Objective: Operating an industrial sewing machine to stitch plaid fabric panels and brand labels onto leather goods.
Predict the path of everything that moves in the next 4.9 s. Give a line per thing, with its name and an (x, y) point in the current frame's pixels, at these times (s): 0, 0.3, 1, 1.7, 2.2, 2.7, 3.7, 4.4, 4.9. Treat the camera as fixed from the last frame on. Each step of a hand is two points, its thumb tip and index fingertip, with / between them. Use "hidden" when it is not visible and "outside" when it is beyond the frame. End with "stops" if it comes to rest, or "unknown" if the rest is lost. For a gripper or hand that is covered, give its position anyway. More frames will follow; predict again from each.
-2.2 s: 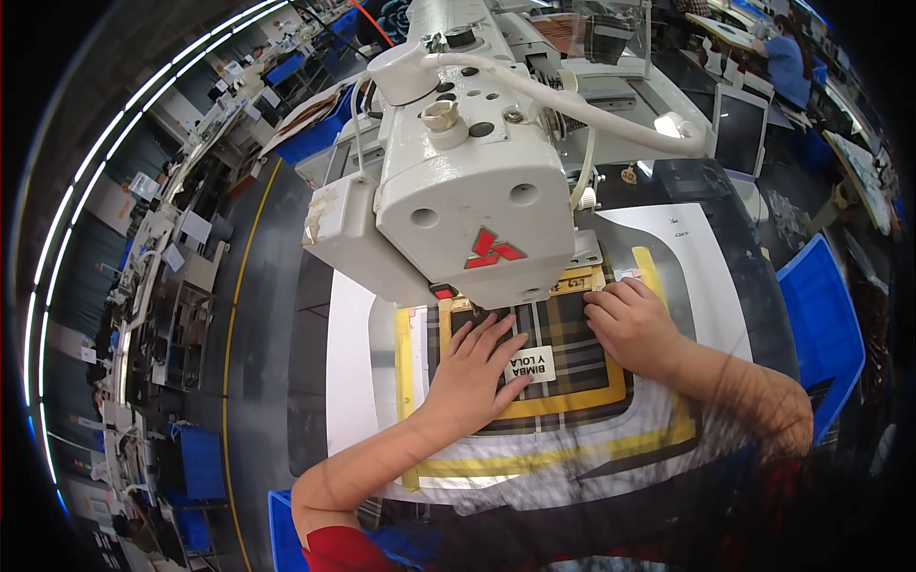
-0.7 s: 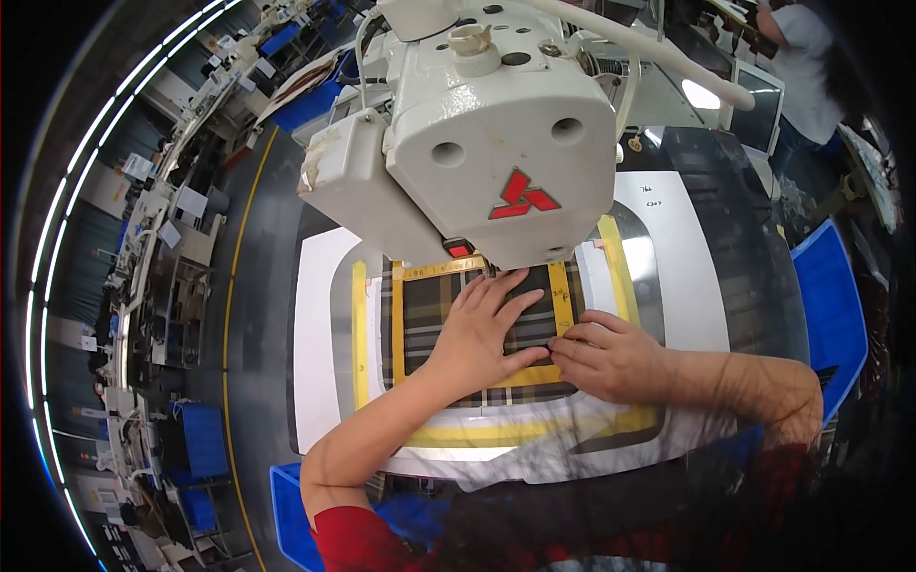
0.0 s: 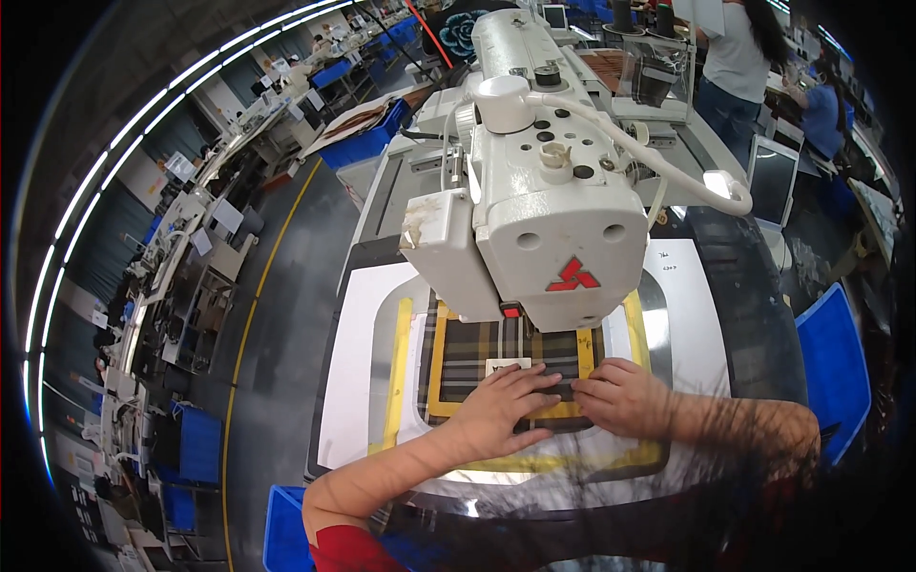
plaid fabric panel with brand label: (508, 365) (508, 364) (505, 383) (501, 362) (501, 362) (545, 345) (611, 349) (213, 478) hidden
thin white backing sheet: hidden hidden hidden (587, 466) (587, 466) (587, 466) (587, 466) (587, 466) (502, 456)
left hand: (547, 435)/(555, 398) (549, 426)/(553, 391) (550, 505)/(574, 453) (549, 487)/(571, 468) (534, 479)/(566, 461) (489, 492)/(510, 479) (534, 440)/(555, 405) (220, 507)/(215, 494) (341, 469)/(331, 431)
right hand: (590, 410)/(586, 399) (591, 398)/(589, 390) (594, 357)/(598, 350) (588, 369)/(585, 343) (608, 354)/(604, 343) (650, 353)/(646, 350) (663, 370)/(677, 365) (654, 466)/(653, 453) (555, 457)/(524, 448)

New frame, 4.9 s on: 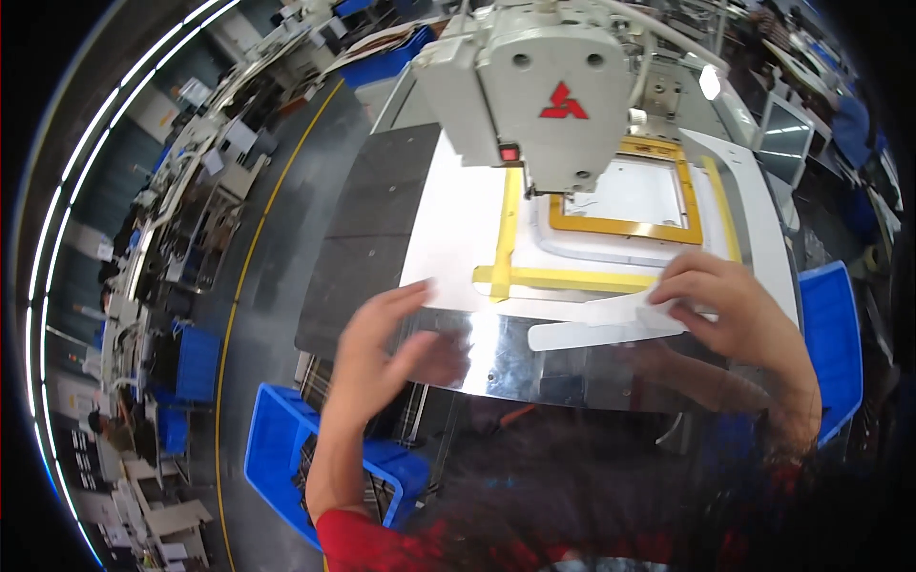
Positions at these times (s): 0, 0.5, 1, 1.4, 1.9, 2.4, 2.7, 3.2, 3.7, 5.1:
thin white backing sheet: (637, 312) (630, 315) (584, 245) (600, 213) (624, 208) (630, 198) stops
plaid fabric panel: (347, 394) (347, 394) (347, 394) (347, 394) (347, 394) (347, 394) (347, 394) (347, 394) (357, 385) (437, 268)
left hand: (431, 350)/(425, 302) (596, 298)/(581, 301) (559, 296)/(541, 285) (582, 284)/(581, 237) (583, 290)/(583, 238) (584, 290)/(587, 248) (600, 361)/(611, 333) (293, 359)/(287, 357) (368, 384)/(368, 383) (479, 208)/(475, 198)
right hand: (677, 317)/(659, 302) (682, 326)/(667, 286) (605, 236)/(610, 240) (584, 231)/(597, 224) (659, 232)/(678, 235) (666, 202)/(682, 208) (657, 239)/(666, 239) (648, 280)/(659, 271) (629, 338)/(635, 317) (503, 289)/(476, 274)

